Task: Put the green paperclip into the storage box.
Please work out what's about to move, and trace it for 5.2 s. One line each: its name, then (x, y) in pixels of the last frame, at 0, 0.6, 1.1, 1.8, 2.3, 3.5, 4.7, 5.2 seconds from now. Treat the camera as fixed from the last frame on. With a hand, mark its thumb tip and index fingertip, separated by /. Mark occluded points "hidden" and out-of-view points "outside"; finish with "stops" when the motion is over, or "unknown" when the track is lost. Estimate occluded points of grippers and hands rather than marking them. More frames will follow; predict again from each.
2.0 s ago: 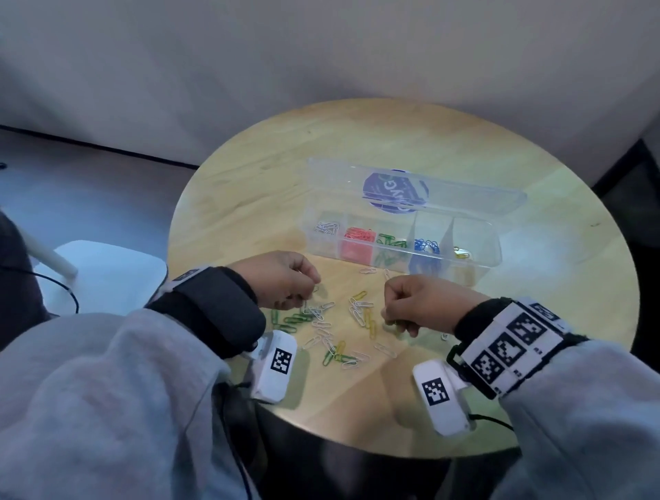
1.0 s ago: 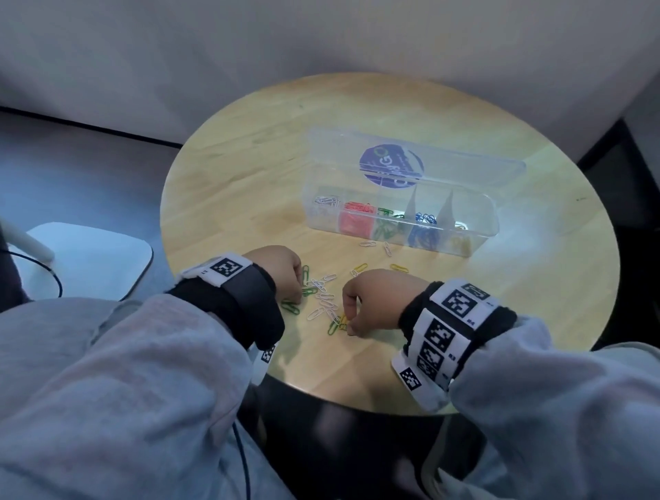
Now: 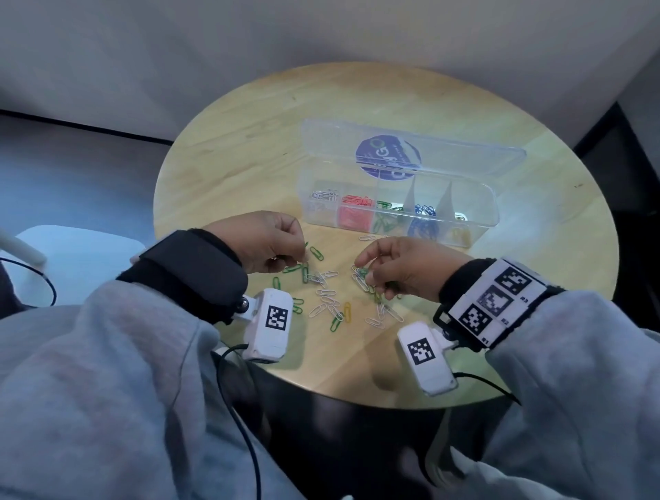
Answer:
bunch of green paperclips: (294, 270) hidden hidden (254, 229) hidden hidden (231, 198) (222, 199)
bunch of green paperclips: (369, 278) hidden hidden (376, 252) hidden hidden hidden hidden
left hand: (299, 260)/(294, 247) (284, 261)/(271, 261) (288, 275)/(291, 269) (266, 224)/(265, 223) (273, 237)/(258, 242) (304, 314)/(294, 301) (237, 184)/(232, 181) (239, 173)/(230, 175)
right hand: (370, 283)/(362, 271) (349, 306)/(343, 302) (335, 322)/(332, 317) (355, 245)/(346, 236) (308, 254)/(333, 255) (325, 265)/(338, 262) (291, 302)/(300, 286) (283, 306)/(271, 297)

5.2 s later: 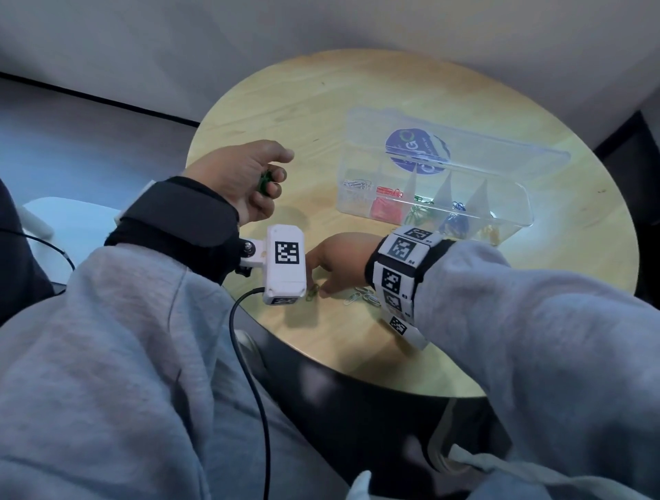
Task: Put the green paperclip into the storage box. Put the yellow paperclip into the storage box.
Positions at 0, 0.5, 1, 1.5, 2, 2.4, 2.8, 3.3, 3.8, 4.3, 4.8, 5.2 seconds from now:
bunch of green paperclips: (265, 182) hidden hidden hidden (420, 189) (423, 188) (423, 200) stops
bunch of green paperclips: hidden hidden (415, 252) (438, 250) (456, 189) (423, 204) stops
bunch of yellow paperclips: hidden hidden hidden (433, 283) (433, 283) (433, 283) (433, 283) (433, 283) (431, 285) (443, 285) (461, 277) (461, 265)
left hand: (290, 158)/(282, 159) (303, 196)/(296, 199) (348, 286)/(335, 277) (346, 278)/(336, 277) (423, 195)/(412, 194) (445, 176)/(459, 164) (412, 223)/(423, 220) (404, 268)/(421, 269) (403, 277)/(406, 263) (406, 290)/(412, 283) (407, 285)/(405, 285) (393, 290)/(400, 282)
right hand: (319, 293)/(305, 284) (343, 275)/(352, 274) (399, 249)/(412, 239) (428, 242)/(422, 237) (473, 175)/(467, 164) (486, 182)/(464, 171) (473, 251)/(467, 243) (437, 286)/(427, 257) (438, 281)/(436, 281) (460, 287)/(450, 286) (473, 282)/(476, 276) (473, 268)/(455, 264)

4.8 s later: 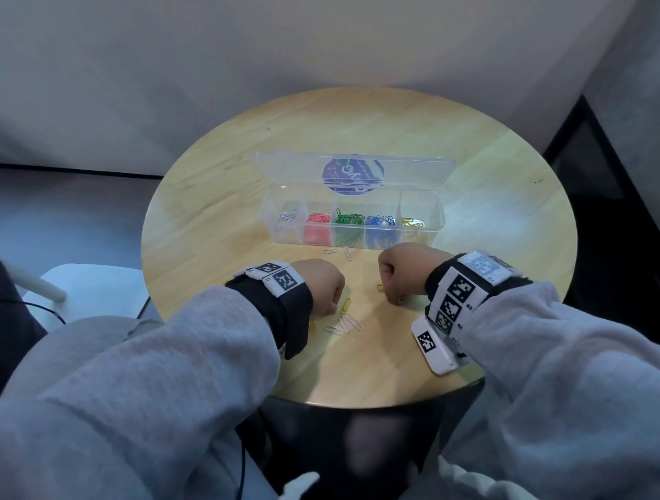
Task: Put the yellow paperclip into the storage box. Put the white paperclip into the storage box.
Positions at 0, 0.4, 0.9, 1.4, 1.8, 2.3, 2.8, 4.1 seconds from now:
bunch of yellow paperclips: hidden hidden (315, 310) (306, 289) (300, 273) (291, 251) hidden (400, 207)
bunch of yellow paperclips: (381, 288) (383, 276) (368, 296) (354, 316) (373, 264) (388, 253) (420, 236) (415, 225)
left hand: (333, 302)/(334, 302) (317, 309)/(328, 300) (317, 320)/(325, 298) (318, 311)/(318, 307) (313, 298)/(313, 298) (300, 243)/(308, 236) (323, 264)/(320, 262) (410, 196)/(404, 198)
right hand: (394, 291)/(390, 285) (392, 277)/(376, 276) (363, 301)/(355, 300) (365, 305)/(358, 310) (376, 272)/(382, 268) (383, 245)/(375, 249) (401, 223)/(397, 228) (439, 201)/(425, 189)

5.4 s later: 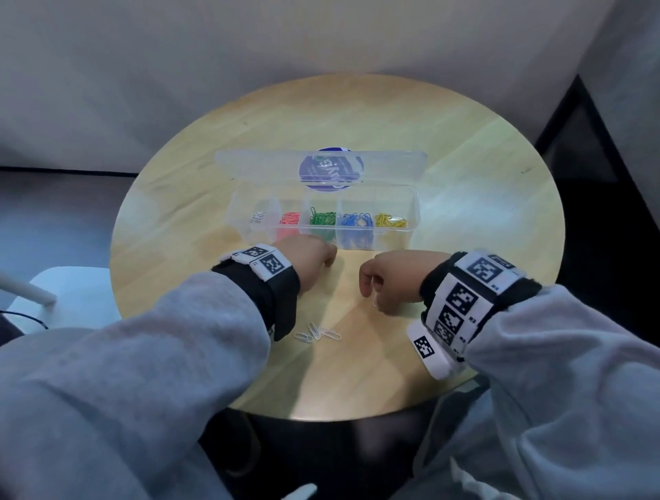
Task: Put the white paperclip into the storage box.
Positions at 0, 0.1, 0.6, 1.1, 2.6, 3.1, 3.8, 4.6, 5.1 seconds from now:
bunch of white paperclips: (317, 333) (317, 333) (317, 333) (317, 333) (296, 328) (309, 331) (332, 306) (305, 315) (316, 307)
left hand: (307, 266)/(330, 260) (309, 264)/(325, 263) (302, 275)/(304, 279) (256, 290)/(262, 288) (279, 323)/(274, 316) (287, 322)/(290, 313) (278, 311)/(269, 311) (248, 308)/(255, 283) (255, 307)/(248, 307)
right hand: (381, 296)/(364, 295) (384, 298)/(367, 298) (386, 296)/(377, 295) (380, 311)/(374, 306) (301, 333)/(301, 325) (322, 333)/(313, 329) (319, 297)/(319, 294) (303, 315)/(311, 310) (309, 329)/(305, 324)

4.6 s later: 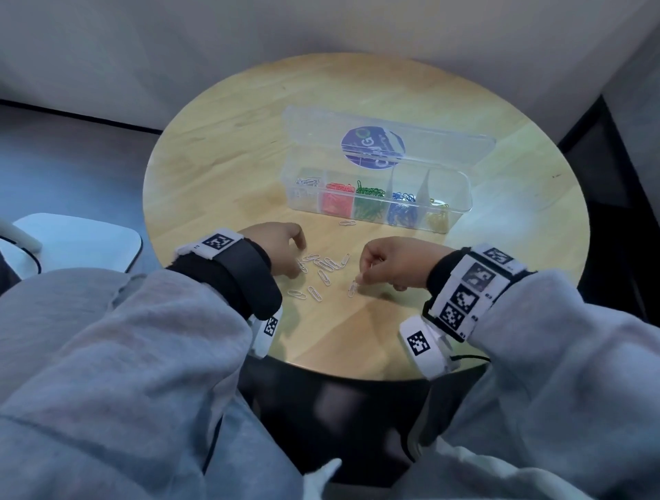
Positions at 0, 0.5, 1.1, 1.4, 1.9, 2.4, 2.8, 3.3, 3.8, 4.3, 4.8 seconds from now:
bunch of white paperclips: (358, 280) (371, 274) (386, 266) (384, 254) hidden hidden hidden (386, 256) (373, 262) (371, 266) (377, 263)
left hand: (297, 270)/(302, 247) (301, 270)/(298, 268) (299, 251)/(299, 257) (295, 217)/(297, 216) (316, 237)/(302, 234) (308, 226)/(317, 220) (305, 227)/(313, 220) (321, 263)/(310, 248) (318, 294)/(317, 257) (329, 280)/(327, 268) (321, 284)/(317, 279)
right hand: (357, 281)/(366, 276) (358, 296)/(353, 291) (374, 260)/(378, 251) (374, 240)/(363, 242) (351, 247)/(349, 248) (362, 270)/(359, 269) (364, 277)/(360, 277) (373, 254)/(375, 249) (360, 261)/(355, 253) (359, 265)/(352, 260) (359, 253)/(361, 255)

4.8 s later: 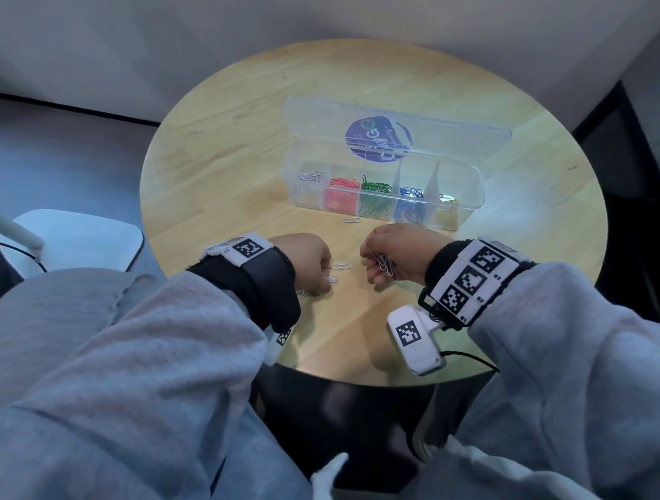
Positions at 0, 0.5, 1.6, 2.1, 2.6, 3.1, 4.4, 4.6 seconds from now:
bunch of white paperclips: (384, 263) hidden (378, 252) (374, 256) (368, 248) (372, 277) (396, 237) (390, 236)
left hand: (325, 285)/(321, 280) (304, 219)/(301, 209) (315, 272)/(311, 271) (294, 226)/(293, 221) (305, 272)/(295, 266) (305, 298)/(296, 290) (284, 282)/(271, 282) (296, 282)/(281, 280)
right hand: (364, 252)/(366, 255) (338, 262)/(343, 255) (362, 246)/(346, 241) (354, 245)/(358, 246) (368, 259)/(356, 239) (342, 272)/(340, 270) (374, 227)/(367, 219) (375, 220)/(368, 221)

